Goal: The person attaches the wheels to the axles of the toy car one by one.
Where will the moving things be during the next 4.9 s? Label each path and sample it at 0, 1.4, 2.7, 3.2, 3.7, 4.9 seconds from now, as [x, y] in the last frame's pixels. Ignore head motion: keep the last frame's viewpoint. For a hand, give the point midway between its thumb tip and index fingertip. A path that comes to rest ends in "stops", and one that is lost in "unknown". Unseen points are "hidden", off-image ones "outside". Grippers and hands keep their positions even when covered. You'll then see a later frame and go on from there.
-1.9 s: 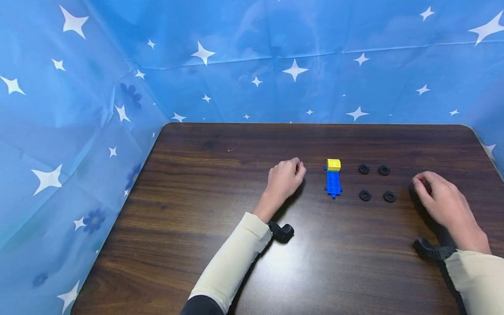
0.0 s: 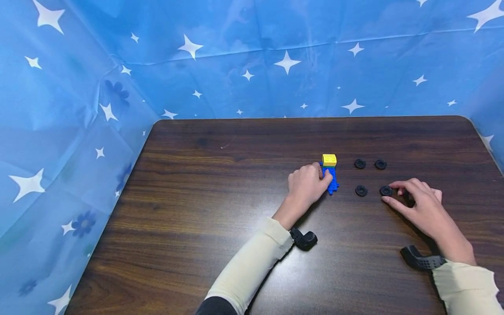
black toy wheel: [386, 191] [386, 193] [367, 173] [364, 171] [362, 172] [349, 173]
left hand: [312, 174] [315, 171] [316, 169] [319, 171] [320, 176] [322, 180]
right hand: [371, 190] [370, 190] [354, 172] [351, 171] [349, 171] [338, 174]

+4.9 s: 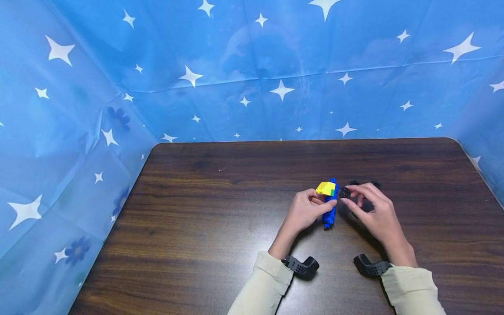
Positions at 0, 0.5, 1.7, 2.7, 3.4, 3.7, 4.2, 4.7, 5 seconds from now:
right hand: [334, 193] [333, 193] [331, 193] [330, 193] [331, 191] [331, 190] [334, 190] [341, 194] [353, 195]

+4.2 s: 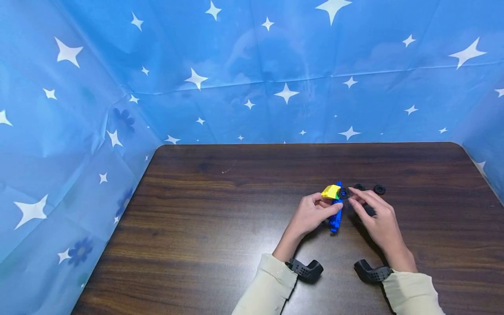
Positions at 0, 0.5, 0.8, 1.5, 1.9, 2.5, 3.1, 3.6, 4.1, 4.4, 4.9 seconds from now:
right hand: [338, 193] [346, 198] [357, 198] [359, 206] [356, 208] [351, 209] [347, 212] [348, 212] [347, 210] [346, 208] [344, 207]

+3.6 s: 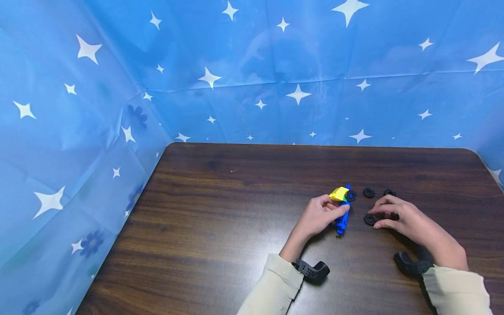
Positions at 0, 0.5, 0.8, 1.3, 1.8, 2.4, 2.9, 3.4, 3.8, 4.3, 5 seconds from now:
black toy wheel: [369, 220] [368, 218] [367, 215] [365, 213] [365, 213] [362, 214] [358, 215] [356, 217] [356, 216] [356, 216] [351, 219]
right hand: [357, 216] [356, 214] [356, 212] [354, 210] [354, 211] [351, 212] [347, 214] [345, 214] [346, 214] [346, 214] [341, 216]

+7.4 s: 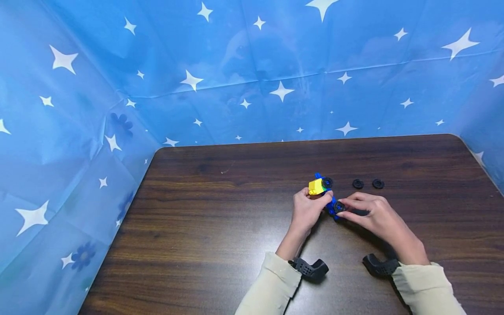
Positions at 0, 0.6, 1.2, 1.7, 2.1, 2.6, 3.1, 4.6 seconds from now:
blue and yellow toy car: [325, 196] [324, 194] [325, 192] [327, 190] [331, 191] [334, 195] [339, 204] [324, 192]
black toy wheel: [339, 207] [337, 204] [340, 200] [342, 199] [341, 201] [344, 200] [346, 194] [319, 176]
left hand: [317, 190] [316, 188] [312, 185] [323, 193] [324, 196] [327, 196] [330, 198] [317, 187]
right hand: [328, 205] [327, 203] [329, 198] [330, 197] [330, 200] [332, 198] [339, 190] [376, 186]

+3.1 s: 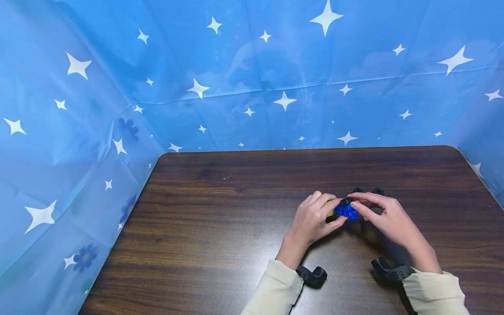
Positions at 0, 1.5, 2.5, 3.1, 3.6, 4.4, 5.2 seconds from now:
blue and yellow toy car: [340, 211] [325, 199] [329, 208] stops
black toy wheel: [346, 201] [320, 183] [325, 190] stops
black toy wheel: [378, 192] [378, 192] [378, 192] [378, 192] [376, 193] [374, 192] [357, 202]
left hand: [331, 204] [318, 194] [319, 198] stops
right hand: [340, 197] [376, 194] [369, 190] [365, 190] [364, 190] [363, 191] [348, 201]

